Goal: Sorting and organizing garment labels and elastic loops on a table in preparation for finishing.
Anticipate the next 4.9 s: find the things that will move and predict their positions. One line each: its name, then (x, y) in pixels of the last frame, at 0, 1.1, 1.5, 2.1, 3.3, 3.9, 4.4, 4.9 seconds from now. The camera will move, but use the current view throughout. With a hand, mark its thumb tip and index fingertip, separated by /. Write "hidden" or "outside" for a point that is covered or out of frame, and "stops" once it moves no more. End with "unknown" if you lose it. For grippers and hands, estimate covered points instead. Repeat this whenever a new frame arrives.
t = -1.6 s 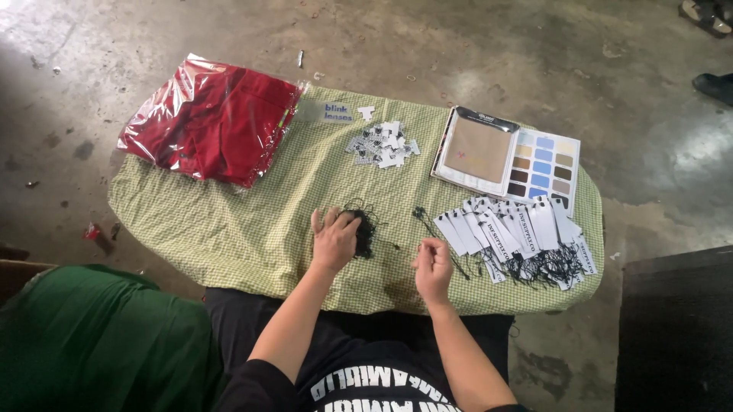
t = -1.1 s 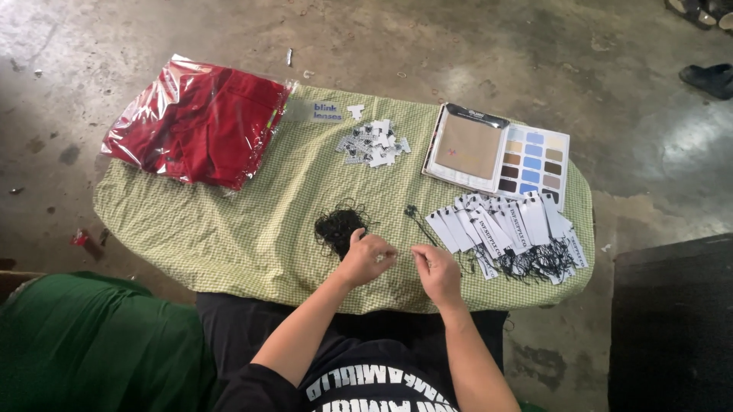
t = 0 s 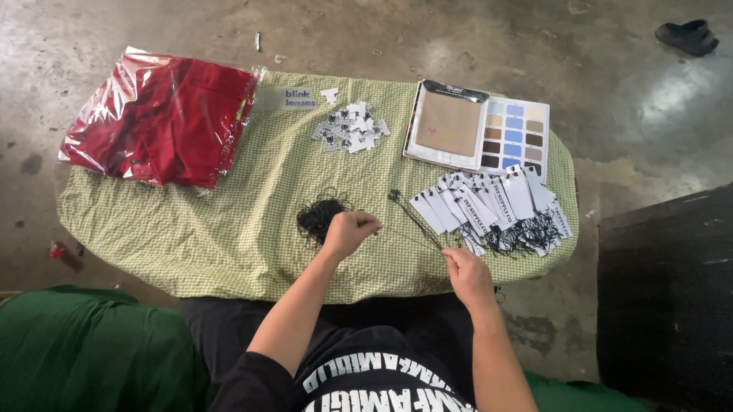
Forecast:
thin black tag loop string: (412, 239) (417, 219) (415, 220) hidden hidden hidden hidden hidden
left hand: (377, 226)/(379, 224) (391, 190)/(393, 189) (388, 196)/(388, 193) (404, 217)/(390, 194) (405, 219)/(393, 188) (343, 203)/(339, 192) (356, 222)/(353, 203) (334, 215)/(334, 207)
right hand: (448, 256)/(442, 254) (443, 253)/(438, 249) (442, 252)/(438, 247) (429, 251)/(434, 245) (427, 253)/(433, 246) (361, 224)/(361, 215) (358, 212)/(355, 211) (379, 209)/(377, 216)

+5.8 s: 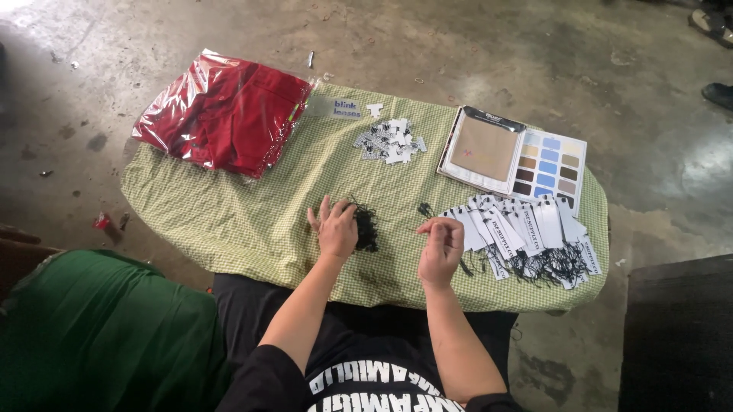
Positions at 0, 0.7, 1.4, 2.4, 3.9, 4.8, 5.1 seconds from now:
thin black tag loop string: (403, 227) (433, 239) (446, 240) (443, 238) hidden hidden hidden
left hand: (352, 223)/(355, 209) (396, 239)/(400, 237) (414, 214)/(415, 211) (420, 207)/(420, 206) (439, 243)/(428, 218) (438, 241)/(429, 212) (384, 198)/(385, 186)
right hand: (439, 222)/(434, 226) (474, 240)/(470, 246) (478, 268)/(476, 268) (470, 266)/(467, 267) (452, 276)/(462, 267) (457, 274)/(468, 265) (414, 238)/(415, 229)

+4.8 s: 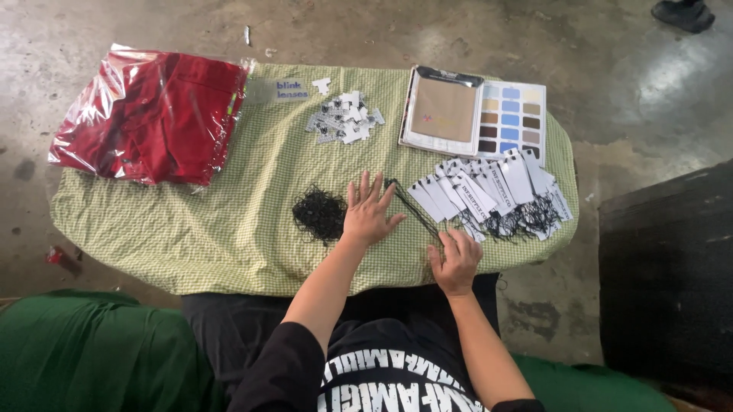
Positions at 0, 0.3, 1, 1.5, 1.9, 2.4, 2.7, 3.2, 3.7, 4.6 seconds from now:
thin black tag loop string: hidden hidden (340, 198) (333, 198) (342, 204) (338, 210) (343, 209) (350, 206) (360, 206) (412, 220)
left hand: (406, 215)/(393, 186) (344, 180)/(343, 166) (339, 217)/(328, 189) (342, 216)/(327, 191) (330, 214)/(334, 210) (335, 206)/(342, 210) (329, 210)/(328, 207) (355, 226)/(352, 203) (346, 213)/(348, 210) (371, 204)/(375, 199)
right hand: (430, 245)/(440, 234) (381, 216)/(381, 207) (350, 197)/(346, 198) (339, 197)/(337, 198) (352, 201)/(350, 204) (342, 216)/(341, 211) (351, 209)/(352, 216) (351, 207)/(351, 211) (379, 189)/(388, 189) (459, 232)/(461, 229)

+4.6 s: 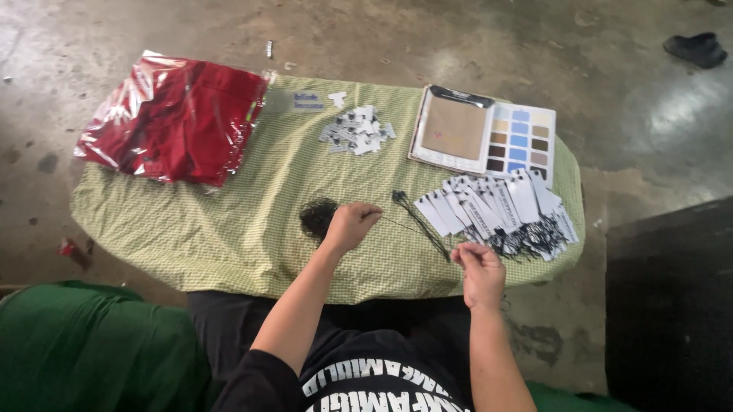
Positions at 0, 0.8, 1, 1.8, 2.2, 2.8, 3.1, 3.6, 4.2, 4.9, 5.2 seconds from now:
left hand: (377, 216)/(382, 211) (397, 194)/(399, 194) (398, 195)/(399, 194) (411, 224)/(399, 207) (413, 225)/(400, 203) (420, 227)/(410, 195) stops
right hand: (463, 249)/(465, 246) (452, 257)/(445, 258) (449, 257)/(443, 255) (448, 258)/(444, 255) (447, 258)/(445, 254) (446, 258)/(444, 255) (443, 256)/(444, 255) (443, 253)/(446, 255) (447, 257)/(447, 263) (443, 254)/(446, 256) (443, 253)/(446, 255)

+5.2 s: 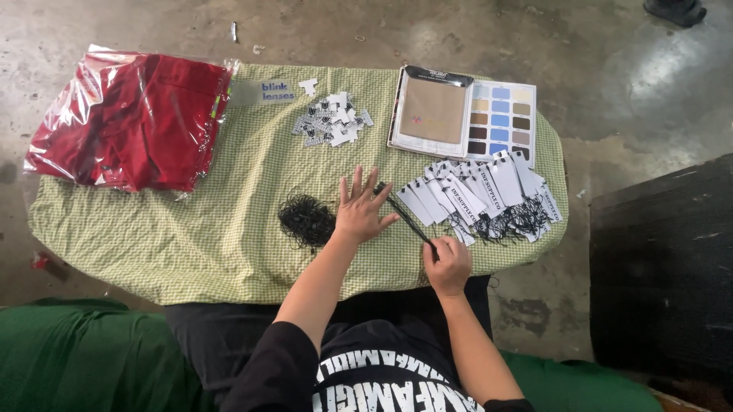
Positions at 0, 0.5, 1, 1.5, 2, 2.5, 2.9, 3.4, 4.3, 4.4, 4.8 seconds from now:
thin black tag loop string: hidden hidden hidden hidden hidden hidden (333, 204) (350, 206) (373, 228) (382, 230) (404, 240)
left hand: (402, 216)/(390, 185) (401, 219)/(388, 187) (404, 223)/(394, 190) (396, 226)/(380, 193) (331, 230)/(314, 200) (321, 219)/(322, 204) (319, 210)/(319, 203) (339, 217)/(340, 211) (363, 232)/(365, 232) stops
right hand: (428, 241)/(431, 242) (429, 241)/(431, 242) (430, 242)/(432, 244) (432, 243)/(438, 238) (331, 207)/(334, 198) (323, 213)/(323, 217) (373, 199)/(370, 199) (361, 200)/(362, 209) (385, 216)/(382, 214) (399, 226)/(396, 226) (447, 253)/(438, 249)

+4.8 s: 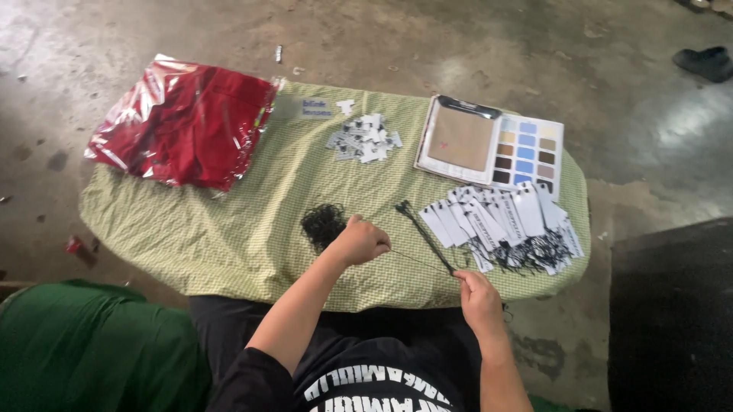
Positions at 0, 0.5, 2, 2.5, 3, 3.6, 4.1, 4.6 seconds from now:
left hand: (388, 250)/(387, 248) (395, 235)/(397, 233) (408, 234)/(404, 213) (410, 232)/(398, 209) (411, 234)/(400, 209) (423, 239)/(417, 205) (419, 235)/(407, 202) (419, 240)/(410, 204)
right hand: (464, 279)/(454, 274) (470, 281)/(462, 277) (423, 271)/(429, 260) stops

